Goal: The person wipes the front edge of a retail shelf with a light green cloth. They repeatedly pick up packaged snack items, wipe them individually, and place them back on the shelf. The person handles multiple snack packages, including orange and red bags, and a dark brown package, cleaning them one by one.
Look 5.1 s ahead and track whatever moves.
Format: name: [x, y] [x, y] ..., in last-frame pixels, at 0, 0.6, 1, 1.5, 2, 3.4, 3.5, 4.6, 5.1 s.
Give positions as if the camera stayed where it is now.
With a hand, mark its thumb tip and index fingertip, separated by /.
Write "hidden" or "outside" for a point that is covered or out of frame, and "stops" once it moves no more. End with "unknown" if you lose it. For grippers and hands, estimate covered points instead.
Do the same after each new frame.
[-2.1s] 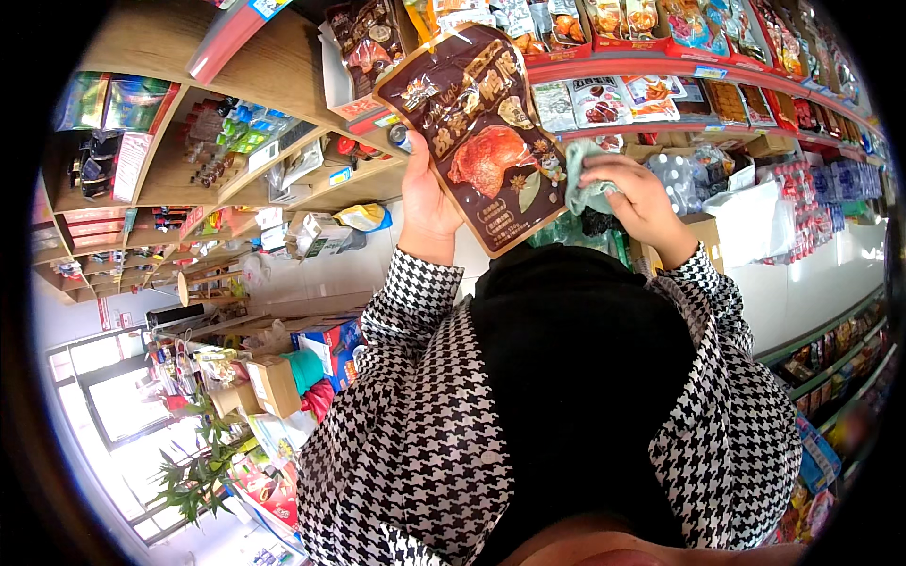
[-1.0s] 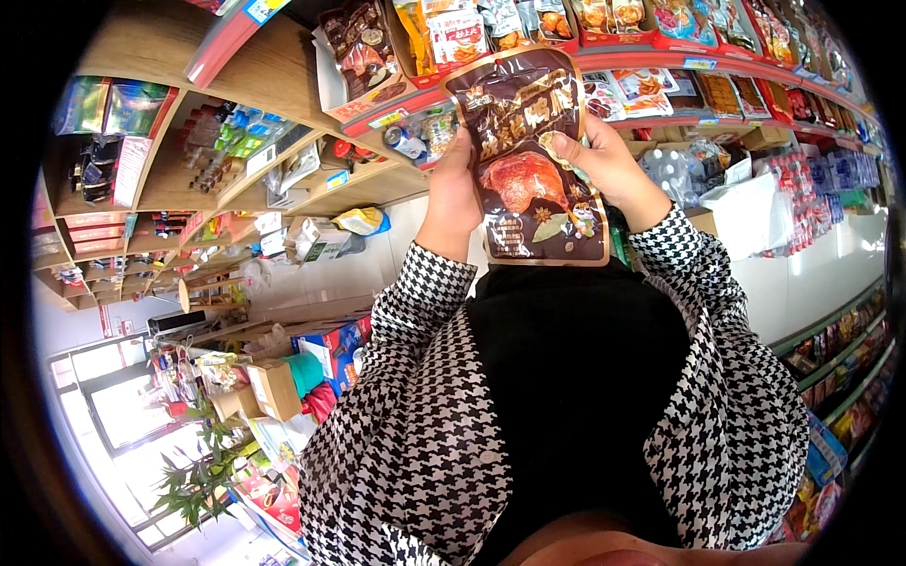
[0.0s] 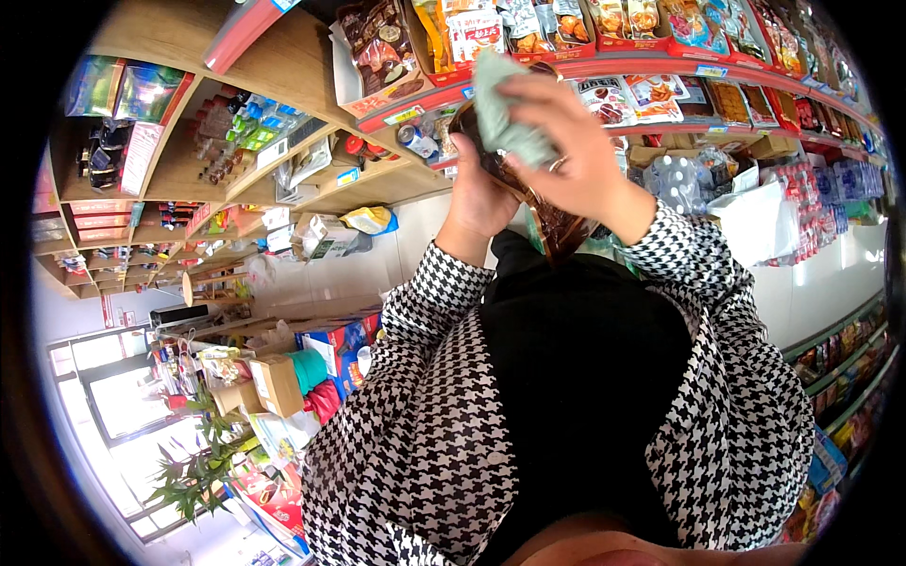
light green cloth: [507, 110] [502, 101] [590, 89] [491, 136] [500, 195] [518, 126] [520, 127] [512, 130] [565, 189]
dark brown snack package: [535, 177] [525, 181] [524, 167] [533, 174] [496, 144] [527, 176] [527, 176] [516, 170] [485, 150]
left hand: [446, 131]/[509, 110] [425, 150]/[495, 110] [413, 140]/[496, 108] [431, 131]/[501, 108] [382, 145]/[447, 99] [428, 127]/[491, 102] [428, 127]/[491, 101] [408, 130]/[464, 99] [384, 137]/[434, 95]
right hand: [524, 153]/[509, 110] [541, 128]/[507, 112] [610, 95]/[592, 66] [518, 179]/[484, 152] [548, 225]/[512, 220] [548, 127]/[527, 88] [546, 126]/[524, 91] [544, 132]/[521, 120] [596, 192]/[570, 185]

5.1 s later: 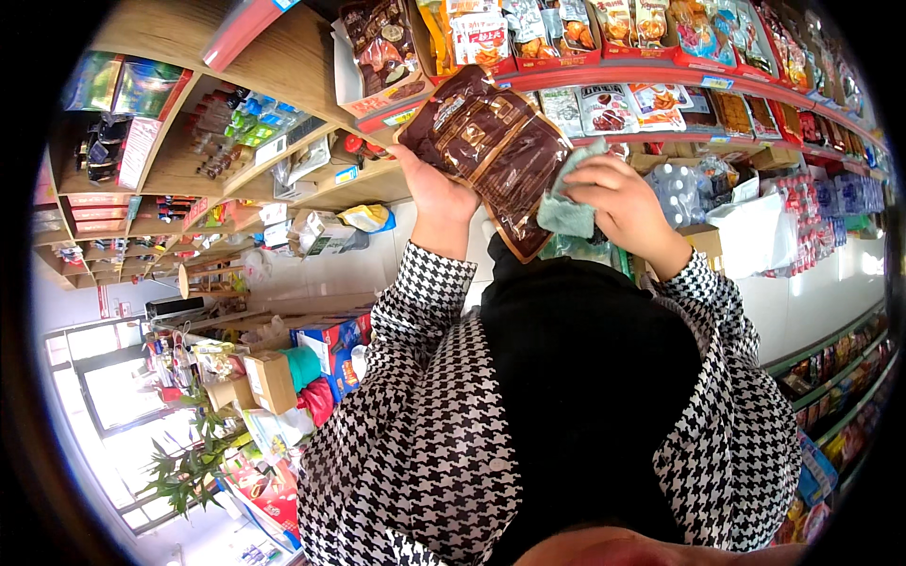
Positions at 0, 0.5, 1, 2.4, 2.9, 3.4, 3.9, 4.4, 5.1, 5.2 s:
light green cloth: [569, 198] [598, 154] [548, 232] [575, 155] [615, 74] [607, 15] [592, 29] [549, 18] [420, 95] [421, 94]
dark brown snack package: [490, 156] [487, 142] [456, 141] [514, 96] [544, 58] [552, 8] [539, 5] [507, 0] stops
dark brown snack package: [381, 45] [381, 45] [381, 45] [381, 45] [381, 45] [381, 45] [381, 45] [381, 45] [402, 71] [399, 66]
left hand: [387, 138]/[440, 97] [389, 135]/[445, 94] [368, 163]/[408, 117] [512, 125]/[466, 94] [518, 124]/[519, 105] [533, 41]/[530, 27] [544, 28]/[540, 22] [422, 68]/[415, 62] [403, 73]/[378, 75] [401, 68]/[385, 71]
right hand: [600, 203]/[575, 194] [629, 168]/[612, 140] [574, 216]/[551, 208] [555, 165]/[556, 154] [586, 80]/[587, 69] [586, 20]/[611, 17] [592, 36]/[583, 11] [532, 23]/[536, 4] [410, 107]/[409, 90] [410, 106]/[412, 89]

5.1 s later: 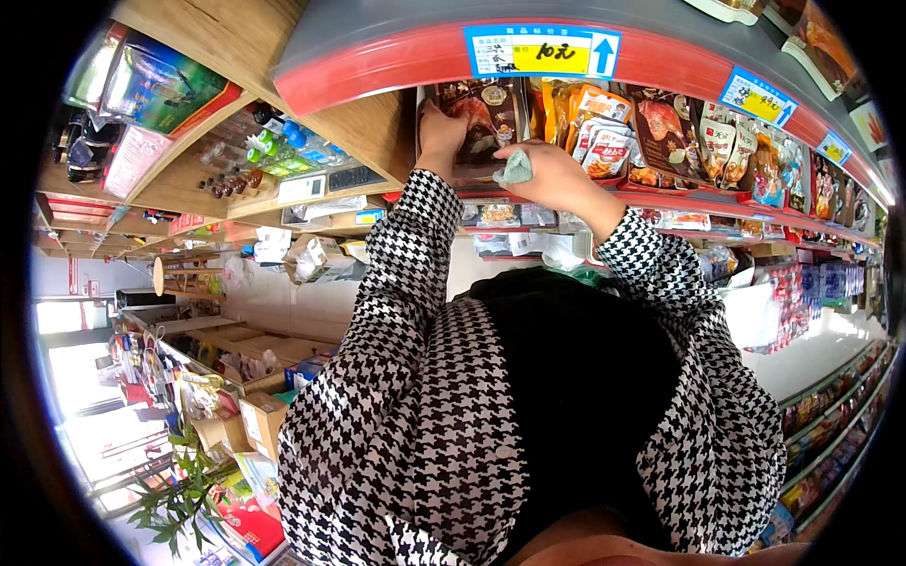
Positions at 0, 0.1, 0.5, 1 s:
light green cloth: [515, 168] [516, 168] [522, 161] [596, 151]
dark brown snack package: [478, 116] [483, 115] [472, 112] [472, 157]
left hand: [469, 109]/[432, 99] [472, 107]/[446, 100] [460, 93]/[444, 89] [439, 145]/[426, 136]
right hand: [506, 183]/[501, 156] [504, 181]/[503, 156] [507, 174]/[507, 151] [564, 151]/[574, 144]

